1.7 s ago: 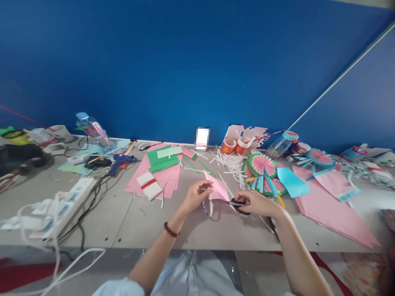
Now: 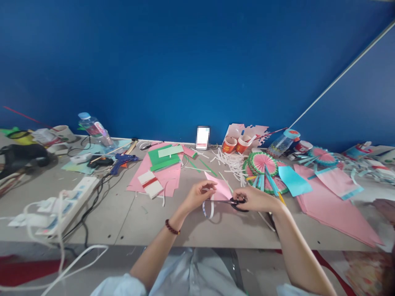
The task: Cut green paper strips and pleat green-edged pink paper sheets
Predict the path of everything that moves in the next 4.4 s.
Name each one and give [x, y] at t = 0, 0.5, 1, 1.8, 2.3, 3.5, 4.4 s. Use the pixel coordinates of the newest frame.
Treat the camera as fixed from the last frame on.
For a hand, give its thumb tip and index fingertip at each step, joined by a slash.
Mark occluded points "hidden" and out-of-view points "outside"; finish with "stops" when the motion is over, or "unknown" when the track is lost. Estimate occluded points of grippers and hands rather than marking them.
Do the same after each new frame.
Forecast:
pink paper sheet: [219, 188] [219, 189] [219, 188] [221, 188] [222, 189] [216, 196] [216, 197]
black-handled scissors: [231, 201] [231, 202] [231, 201] [233, 205] [228, 208] [228, 205] [192, 174]
white tape roll: [209, 209] [209, 209] [208, 209] [208, 211] [201, 213] [202, 202] [167, 166]
left hand: [216, 191]/[217, 185] [216, 191]/[217, 185] [216, 190]/[217, 184] [215, 190]/[215, 185] [213, 189]/[210, 186] [200, 180]/[199, 175] [170, 167]/[177, 160]
right hand: [237, 206]/[236, 205] [237, 206]/[237, 206] [237, 206]/[237, 205] [239, 210]/[235, 206] [231, 213]/[229, 208] [224, 205]/[226, 205] [196, 179]/[198, 181]

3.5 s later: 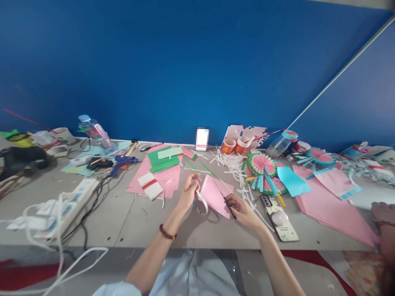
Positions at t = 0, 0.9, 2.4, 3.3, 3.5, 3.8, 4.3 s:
pink paper sheet: [215, 197] [216, 198] [214, 207] [207, 179] [208, 172] [205, 164] [188, 160]
black-handled scissors: [227, 205] [192, 174] [180, 180] stops
white tape roll: [202, 203] [167, 168] [160, 169] stops
left hand: [199, 181]/[198, 176] [170, 169]/[177, 162] [176, 173]/[180, 171] [182, 172]/[181, 166] [182, 171]/[182, 170] [201, 188]/[204, 191] [198, 175]/[199, 178]
right hand: [223, 206]/[226, 206] [196, 180]/[198, 182] [208, 182]/[208, 181] [219, 164]/[221, 165] [224, 162]/[226, 163] [214, 164]/[215, 161] [209, 172]/[203, 166]

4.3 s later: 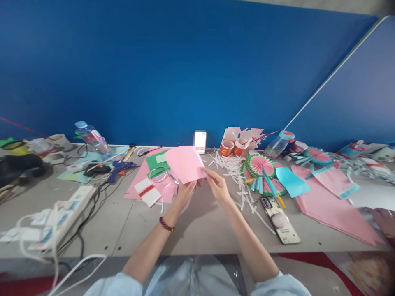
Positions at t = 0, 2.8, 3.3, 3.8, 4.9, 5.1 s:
pink paper sheet: [186, 164] [186, 183] [186, 182] [186, 179] stops
left hand: [196, 179]/[198, 181] [187, 189]/[192, 183] unknown
right hand: [207, 175]/[202, 169] [205, 186]/[201, 185] [205, 185]/[202, 185] [203, 183]/[203, 180] stops

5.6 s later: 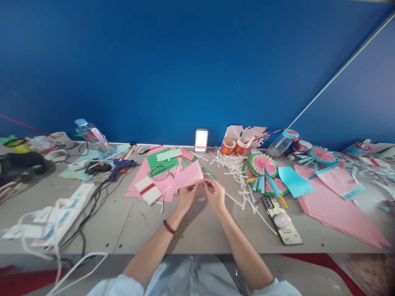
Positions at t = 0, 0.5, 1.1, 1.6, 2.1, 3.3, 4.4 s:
pink paper sheet: [187, 177] [186, 177] [187, 179] [187, 181] [187, 178] [180, 189] [181, 199]
white tape backing strip: hidden hidden hidden [202, 177] [202, 175] [254, 162] [242, 174]
left hand: [200, 183]/[200, 187] [199, 183]/[198, 189] [192, 184]/[196, 184] [188, 186]/[195, 180] unknown
right hand: [206, 184]/[202, 181] [205, 183]/[201, 181] [205, 184]/[201, 182] [207, 184]/[202, 184] [206, 184]/[202, 184] [260, 165]/[259, 167] [242, 174]/[240, 174]

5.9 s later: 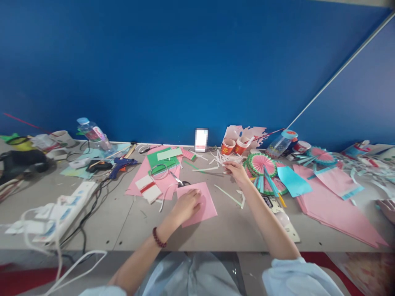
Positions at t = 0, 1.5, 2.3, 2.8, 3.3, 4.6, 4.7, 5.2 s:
pink paper sheet: [197, 203] [196, 200] [200, 201] [212, 212] stops
green paper strip: [209, 169] [211, 186] [243, 201] [236, 207] [218, 231] [216, 237] [215, 237] [208, 210]
pale green paper strip: [228, 195] [228, 195] [228, 195] [228, 195] [228, 195] [219, 178] stops
left hand: [199, 204]/[204, 197] [195, 171]/[198, 172] [200, 197]/[203, 195] [207, 216]/[209, 203] [209, 209]/[209, 208] [206, 212]/[209, 207] [205, 210]/[208, 206] [198, 202]/[196, 200]
right hand: [225, 166]/[224, 164] [209, 215]/[203, 197] [237, 195]/[232, 192] [243, 191]/[243, 186] [207, 216]/[205, 200] [228, 193]/[223, 184] [225, 187]/[220, 179] [205, 209]/[207, 212]

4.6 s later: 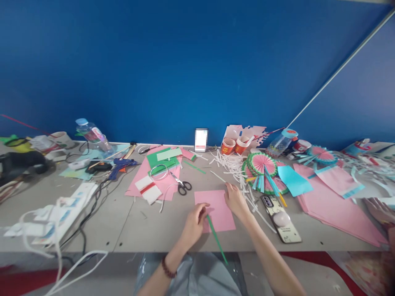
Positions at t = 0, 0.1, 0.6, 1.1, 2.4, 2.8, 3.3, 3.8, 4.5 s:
green paper strip: [217, 238] [216, 237] [208, 210] [202, 192] [201, 195] stops
left hand: [206, 212]/[209, 207] [206, 210]/[208, 206] [198, 202]/[197, 200] [203, 218]/[207, 209] [203, 220]/[205, 207] stops
right hand: [228, 193]/[223, 184] [225, 187]/[220, 179] [205, 209]/[207, 212] [205, 192]/[204, 194] [206, 195]/[203, 197] stops

